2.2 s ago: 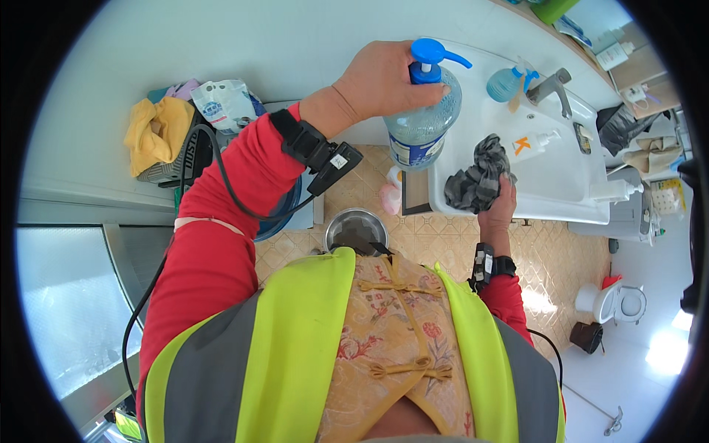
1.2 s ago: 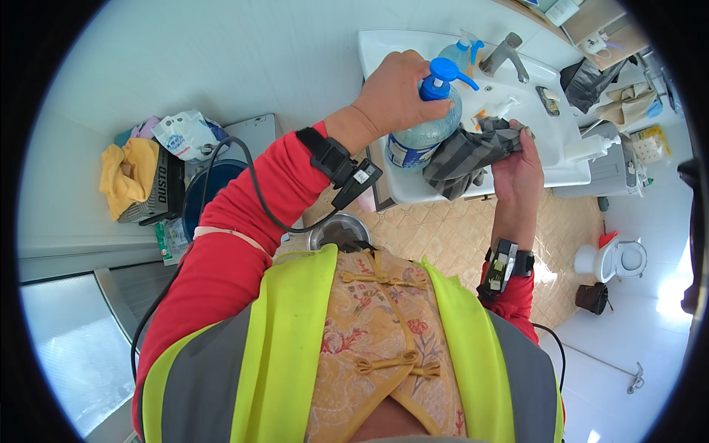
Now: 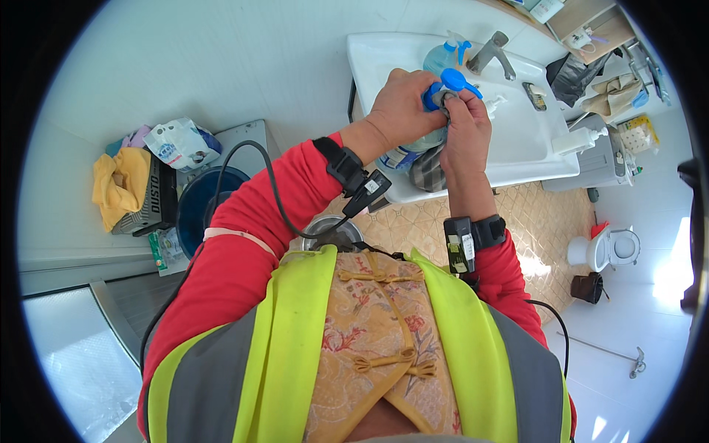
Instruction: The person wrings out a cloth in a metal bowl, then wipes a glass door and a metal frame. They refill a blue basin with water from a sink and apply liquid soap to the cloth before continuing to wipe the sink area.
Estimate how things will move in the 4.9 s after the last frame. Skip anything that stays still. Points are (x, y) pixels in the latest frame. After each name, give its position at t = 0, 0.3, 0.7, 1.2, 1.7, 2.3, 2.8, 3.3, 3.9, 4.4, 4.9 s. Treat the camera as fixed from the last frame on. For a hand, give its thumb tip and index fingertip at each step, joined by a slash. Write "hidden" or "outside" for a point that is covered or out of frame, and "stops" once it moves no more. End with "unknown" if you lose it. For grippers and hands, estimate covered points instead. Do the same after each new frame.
large clear soap bottle with blue pump: (419, 133) (426, 135) (429, 136) (424, 134) (428, 136) (433, 113) (429, 115) (429, 118) (423, 126) stops
gray checked cloth: (431, 162) (438, 161) (441, 162) (450, 151) (449, 158) (433, 166) (434, 165) (437, 159) (435, 157) (468, 111) (454, 146)
left hand: (444, 119)/(439, 91) (450, 118)/(445, 93) (448, 120)/(445, 95) (447, 121)/(442, 92) (451, 123)/(448, 91) (444, 113)/(437, 87) (444, 116)/(440, 90) (441, 115)/(437, 87) (438, 113)/(431, 84) (441, 113)/(429, 86) (437, 113)/(425, 82)
right hand: (451, 95)/(450, 87) (459, 89)/(455, 84) (463, 99)/(458, 89) (453, 86)/(438, 75) (462, 96)/(454, 80) (444, 86)/(441, 79) (452, 93)/(446, 81) (454, 95)/(444, 79) (449, 75)/(444, 70) (480, 64)/(477, 57) (509, 86)/(491, 77)

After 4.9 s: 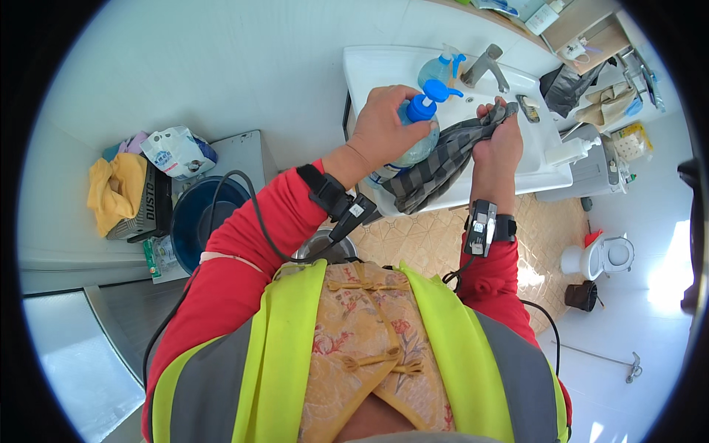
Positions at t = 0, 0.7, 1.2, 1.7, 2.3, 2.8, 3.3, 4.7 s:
large clear soap bottle with blue pump: (410, 138) (368, 129) (238, 122) (221, 140) stops
gray checked cloth: (445, 159) (407, 188) (408, 176) (411, 178) (402, 172) (399, 170) (398, 171) (399, 185)
blue ribbed spray bottle: (438, 71) (438, 71) (438, 71) (438, 71) (438, 71) (431, 78) (421, 83) (388, 165)
left hand: (428, 128)/(416, 97) (385, 109)/(369, 89) (235, 102)/(223, 101) (219, 127)/(211, 123) (294, 124)/(290, 115) (439, 74)/(424, 50) (427, 67)/(424, 63) (384, 156)/(398, 140)
right hand: (501, 99)/(482, 91) (416, 165)/(417, 160) (412, 179)/(413, 173) (417, 183)/(417, 177) (399, 185)/(401, 176) (388, 190)/(391, 178) (392, 188)/(395, 175) (404, 146)/(398, 127)

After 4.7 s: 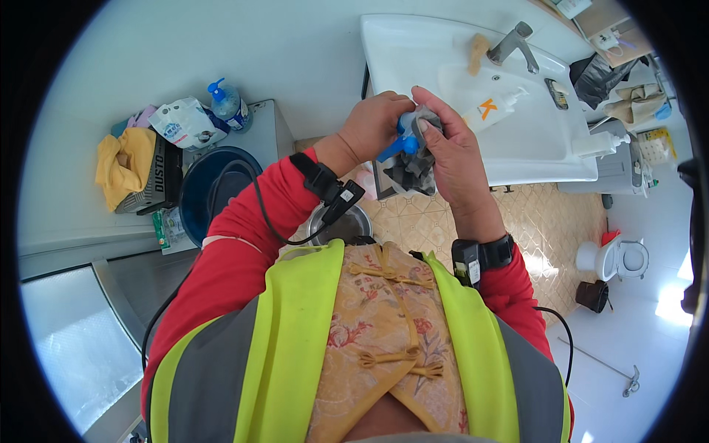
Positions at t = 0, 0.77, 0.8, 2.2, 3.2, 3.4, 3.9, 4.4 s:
gray checked cloth: (414, 161) (416, 159) (415, 161) (407, 168) (416, 170) (416, 176) (418, 166) (415, 166)
blue ribbed spray bottle: (405, 138) (393, 147) (392, 145) (417, 82) (411, 113) (418, 127) (403, 133) (404, 133)
left hand: (401, 128)/(417, 112) (395, 139)/(407, 123) (394, 138)/(406, 122) (435, 108)/(397, 65) (420, 139)/(403, 95) (403, 111)/(415, 104) (408, 99)/(418, 101) (413, 99)/(417, 97)
right hand: (422, 118)/(416, 97) (419, 108)/(408, 96) (418, 108)/(408, 96) (461, 100)/(438, 86) (437, 114)/(436, 94) (425, 128)/(439, 101) (407, 144)/(421, 108) (410, 139)/(424, 110)

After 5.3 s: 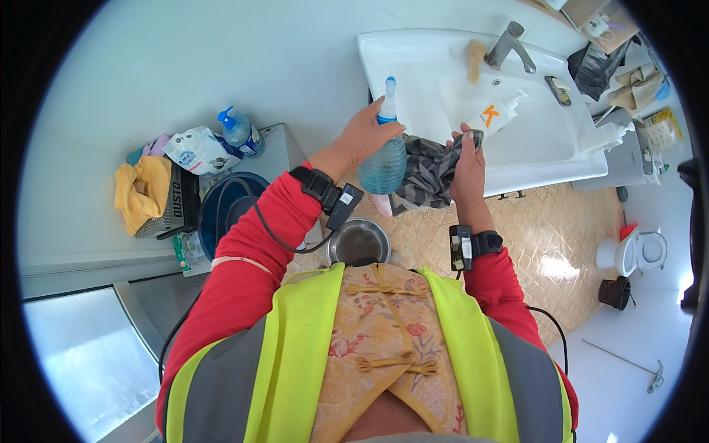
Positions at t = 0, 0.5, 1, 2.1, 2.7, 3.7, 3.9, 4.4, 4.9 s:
gray checked cloth: (430, 171) (435, 172) (433, 167) (431, 166) (434, 169) (438, 150) (442, 146) (435, 151) (411, 173)
blue ribbed spray bottle: (383, 155) (382, 199) (381, 198) (382, 195) (384, 195) (401, 193) (402, 192) (391, 198) (390, 206)
left hand: (399, 130)/(393, 106) (410, 185)/(425, 168) (412, 185)/(421, 175) (411, 176)/(423, 167) (415, 167)/(427, 159) (425, 161)/(433, 146) (426, 160)/(434, 146) (418, 165)/(426, 148) (404, 175)/(410, 155)
right hand: (471, 133)/(461, 126) (474, 134)/(461, 127) (473, 150)/(449, 136) (472, 148)/(448, 134) (474, 147)/(449, 133) (477, 121)/(450, 111) (479, 118)/(451, 108) (472, 122)/(447, 116) (495, 56)/(503, 30)

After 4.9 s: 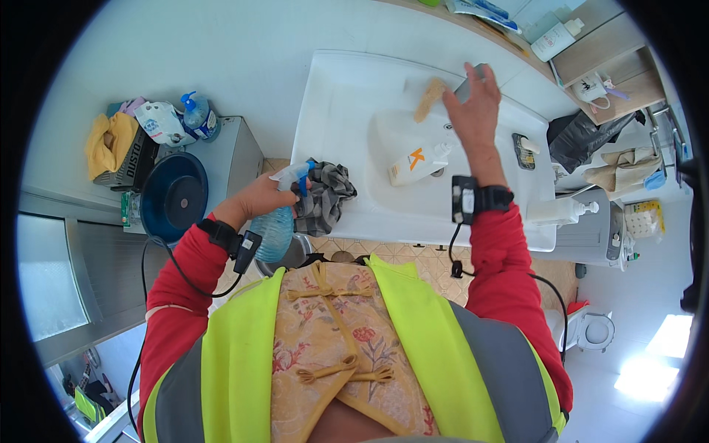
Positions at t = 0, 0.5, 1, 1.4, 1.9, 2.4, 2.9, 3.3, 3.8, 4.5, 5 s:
gray checked cloth: (322, 196) (322, 196) (322, 196) (322, 196) (322, 196) (322, 196) (322, 196) (327, 184) (344, 174) (459, 190) (453, 199)
blue ribbed spray bottle: (275, 224) (273, 231) (273, 231) (274, 231) (270, 230) (259, 225) (274, 218) (272, 193) (253, 208) (318, 157) (340, 96)
left hand: (295, 198)/(311, 179) (292, 204)/(306, 181) (289, 205)/(303, 179) (289, 204)/(302, 175) (286, 203)/(301, 177) (278, 188)/(293, 160) (304, 183)/(317, 164) (286, 144)/(297, 133) (253, 159)/(260, 142) (320, 118)/(320, 98) (353, 78)/(338, 56)
right hand: (439, 96)/(459, 69) (469, 69)/(475, 62) (474, 66)/(477, 59) (469, 72)/(476, 60) (474, 89)/(482, 67) (320, 161)/(310, 151) (358, 122)/(324, 121) (308, 219)/(302, 194) (363, 174)/(360, 162) (464, 185)/(467, 180) (486, 158)/(492, 145)

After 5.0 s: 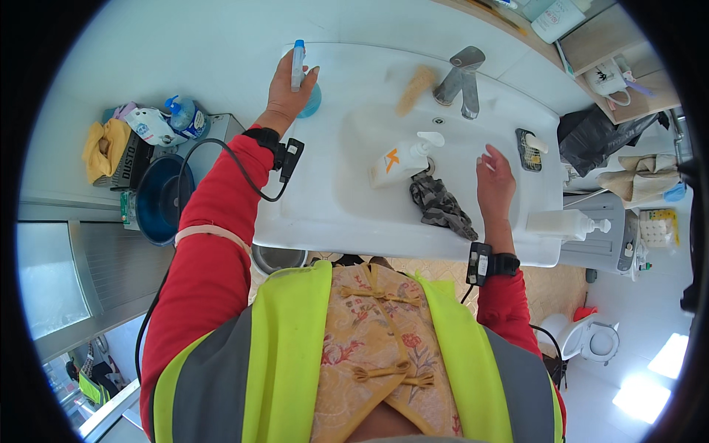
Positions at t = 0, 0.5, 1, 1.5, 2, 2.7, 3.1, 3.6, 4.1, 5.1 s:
gray checked cloth: (441, 205) (441, 205) (441, 205) (441, 205) (441, 205) (441, 205) (441, 205) (441, 205) (424, 196) (443, 145)
wooden brush: (417, 89) (417, 89) (417, 89) (415, 87) (347, 108) (148, 150) hidden hidden hidden hidden
white pump bottle with orange K: (401, 162) (401, 162) (401, 162) (401, 162) (401, 162) (401, 162) (401, 162) (402, 148) (394, 150) (421, 162)
left hand: (319, 72)/(303, 51) (326, 81)/(305, 62) (313, 89)/(289, 76) (396, 115)/(401, 99) (321, 126)/(324, 118) (174, 145)/(170, 140) (362, 185)/(360, 146) (403, 171)/(393, 135) (398, 171)/(386, 137) (419, 180)/(416, 149)
right hand: (477, 159)/(486, 144) (457, 55)/(465, 43) (465, 52)/(470, 41) (460, 65)/(468, 40) (467, 65)/(472, 41) (470, 69)/(484, 44) (456, 65)/(473, 38) (453, 64)/(471, 37) (429, 204)/(431, 193) (455, 127)/(446, 127)

